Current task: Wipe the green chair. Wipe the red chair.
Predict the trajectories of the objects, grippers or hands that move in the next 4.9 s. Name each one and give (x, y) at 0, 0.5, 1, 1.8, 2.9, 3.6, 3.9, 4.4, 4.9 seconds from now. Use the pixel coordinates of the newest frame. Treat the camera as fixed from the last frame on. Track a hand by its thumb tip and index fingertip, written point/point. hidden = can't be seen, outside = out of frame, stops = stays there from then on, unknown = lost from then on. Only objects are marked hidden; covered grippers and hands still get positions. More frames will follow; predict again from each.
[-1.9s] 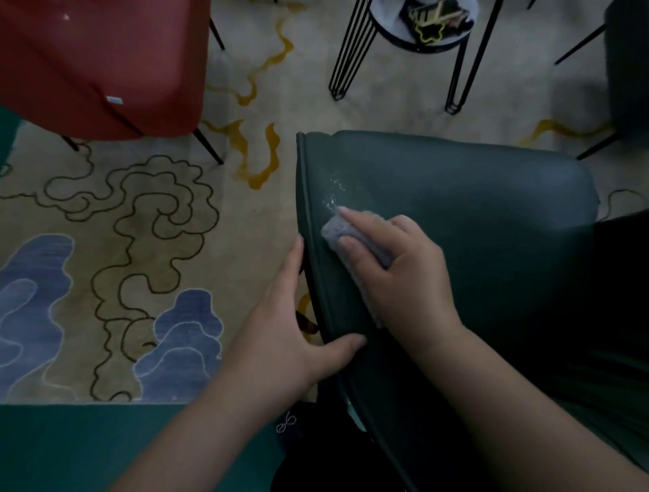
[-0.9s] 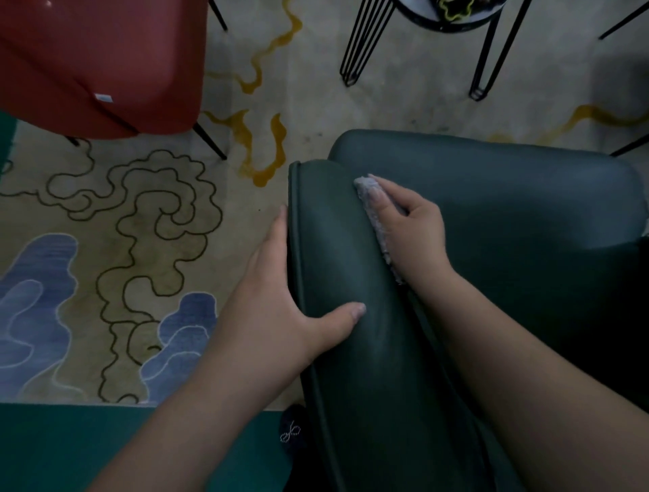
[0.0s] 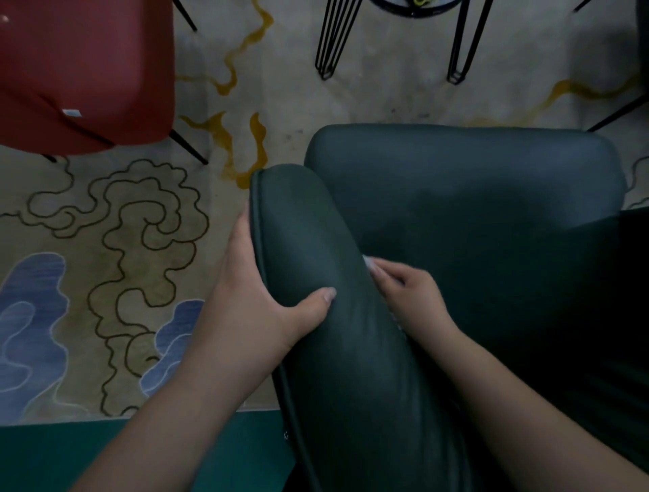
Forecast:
grey cleaning cloth: (369, 266) (408, 298) (275, 244) (127, 26) outside outside outside outside outside
left hand: (334, 300)/(254, 194) (297, 282)/(252, 209) (123, 261)/(115, 192) outside outside outside outside (32, 13)/outside (37, 19)/outside
right hand: (363, 263)/(356, 259) (403, 257)/(394, 246) (258, 183)/(264, 168) outside outside outside outside outside (1, 13)/outside

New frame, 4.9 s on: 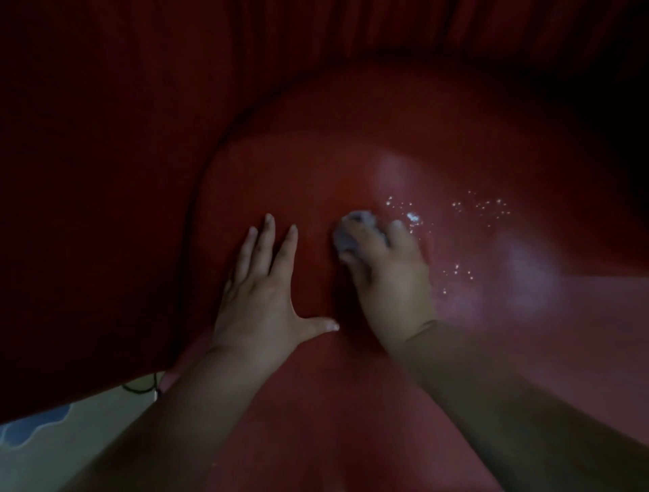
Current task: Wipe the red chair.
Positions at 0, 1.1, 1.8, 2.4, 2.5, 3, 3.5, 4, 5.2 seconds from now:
grey cleaning cloth: (351, 233) (423, 183) (368, 236) (436, 276) (438, 262) (458, 235) (444, 289) (446, 199) (410, 165)
left hand: (340, 324)/(291, 219) (366, 306)/(317, 202) (354, 326)/(293, 222) (408, 316)/(357, 214) (419, 317)/(372, 214) (423, 310)/(380, 207) (420, 310)/(376, 208) (417, 311)/(376, 207) (396, 249)/(348, 169)
right hand: (349, 253)/(347, 219) (432, 199)/(449, 150) (387, 235)/(371, 208) (444, 289)/(439, 254) (448, 274)/(437, 249) (474, 248)/(474, 216) (452, 293)/(443, 272) (455, 210)/(460, 181) (419, 174)/(419, 154)

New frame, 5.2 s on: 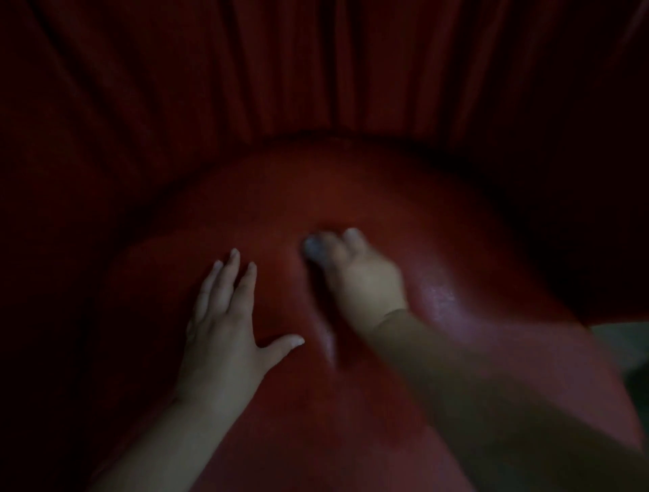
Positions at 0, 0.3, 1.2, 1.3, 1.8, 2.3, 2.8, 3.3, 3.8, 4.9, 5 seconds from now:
grey cleaning cloth: (315, 250) (348, 229) (377, 143) (371, 141) (342, 193) (439, 197) (467, 245) (464, 376) (468, 433) hidden hidden
left hand: (304, 342)/(251, 262) (294, 346)/(239, 269) (325, 288)/(273, 212) (325, 286)/(273, 212) (329, 284)/(279, 216) (396, 326)/(365, 251) (385, 325)/(358, 253) (288, 380)/(273, 316) outside/(183, 396) unknown
right hand: (324, 259)/(323, 238) (347, 234)/(353, 211) (379, 142)/(379, 140) (376, 136)/(376, 138) (352, 208)/(334, 192) (441, 208)/(431, 193) (480, 266)/(474, 237) (472, 393)/(458, 357) (470, 435)/(483, 353) unknown

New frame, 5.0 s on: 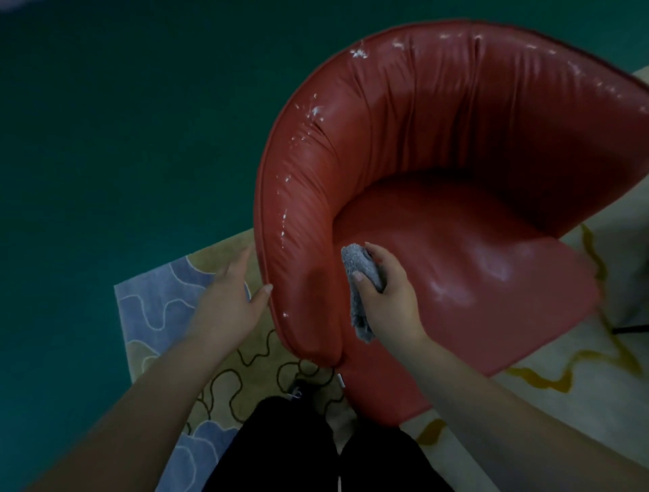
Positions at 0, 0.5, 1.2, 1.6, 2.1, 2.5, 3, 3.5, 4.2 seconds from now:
grey cleaning cloth: (359, 284) (332, 296) (291, 291) (308, 284) (324, 274) (283, 226) (311, 221) (330, 210) (311, 179)
left hand: (270, 285)/(251, 241) (276, 284)/(260, 215) (276, 286)/(260, 215) (275, 286)/(259, 214) (274, 274)/(254, 205) (264, 241)/(256, 189) (265, 214)/(262, 151) (263, 202)/(263, 152) (267, 189)/(265, 131)
right hand: (356, 274)/(363, 243) (335, 286)/(350, 264) (285, 293)/(308, 270) (305, 285)/(327, 267) (325, 268)/(337, 252) (282, 227)/(293, 203) (310, 222)/(327, 206) (331, 203)/(349, 190) (311, 175)/(322, 157)

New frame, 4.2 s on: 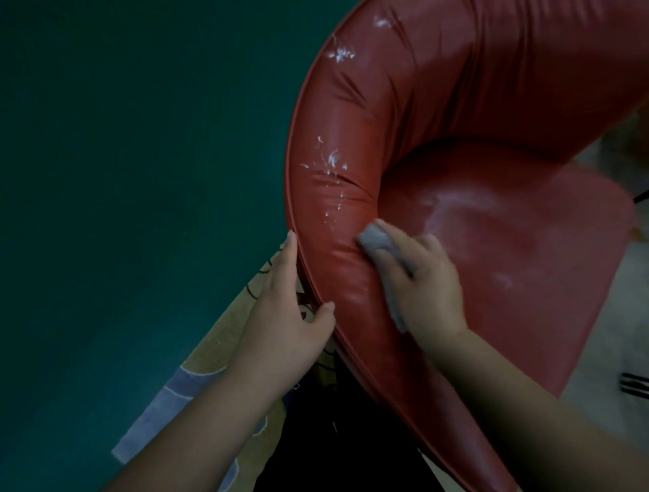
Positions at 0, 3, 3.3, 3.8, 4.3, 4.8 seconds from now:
grey cleaning cloth: (382, 254) (377, 144) (349, 78) (366, 57) (336, 38) (341, 49)
left hand: (335, 301)/(292, 223) (351, 191)/(287, 128) (342, 133)/(301, 72) (340, 119)/(322, 84) (336, 108)/(318, 82) (338, 108)/(320, 83)
right hand: (379, 249)/(381, 216) (366, 150)/(368, 122) (346, 72)/(352, 41) (361, 59)/(375, 30) (335, 37)/(343, 22) (338, 44)/(344, 33)

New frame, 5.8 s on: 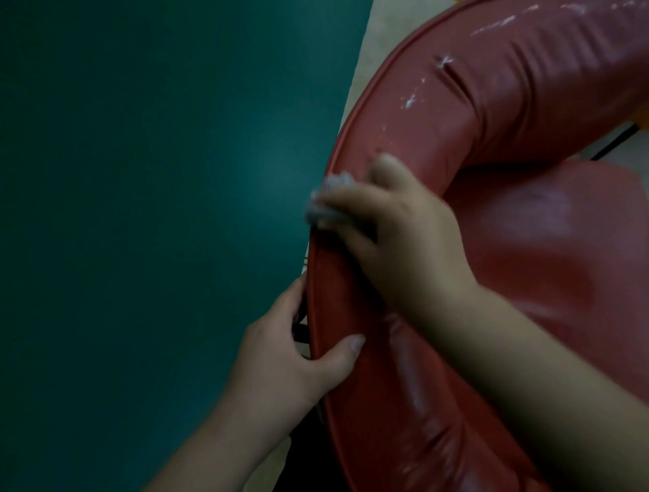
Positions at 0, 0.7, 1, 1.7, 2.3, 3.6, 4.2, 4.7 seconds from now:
grey cleaning cloth: (329, 206) (389, 140) (401, 158) (439, 210) (462, 194) (426, 68) (459, 48) (454, 62)
left hand: (361, 346)/(344, 279) (383, 278)/(344, 218) (384, 263)/(357, 223) (385, 250)/(340, 185) (389, 196)/(361, 169) (379, 166)/(385, 96) (402, 120)/(423, 54) (406, 108)/(413, 74)
right hand: (320, 215)/(313, 194) (376, 134)/(384, 120) (390, 151)/(393, 141) (432, 213)/(437, 202) (453, 182)/(465, 170) (415, 62)/(428, 55) (457, 33)/(467, 34) (457, 47)/(461, 51)

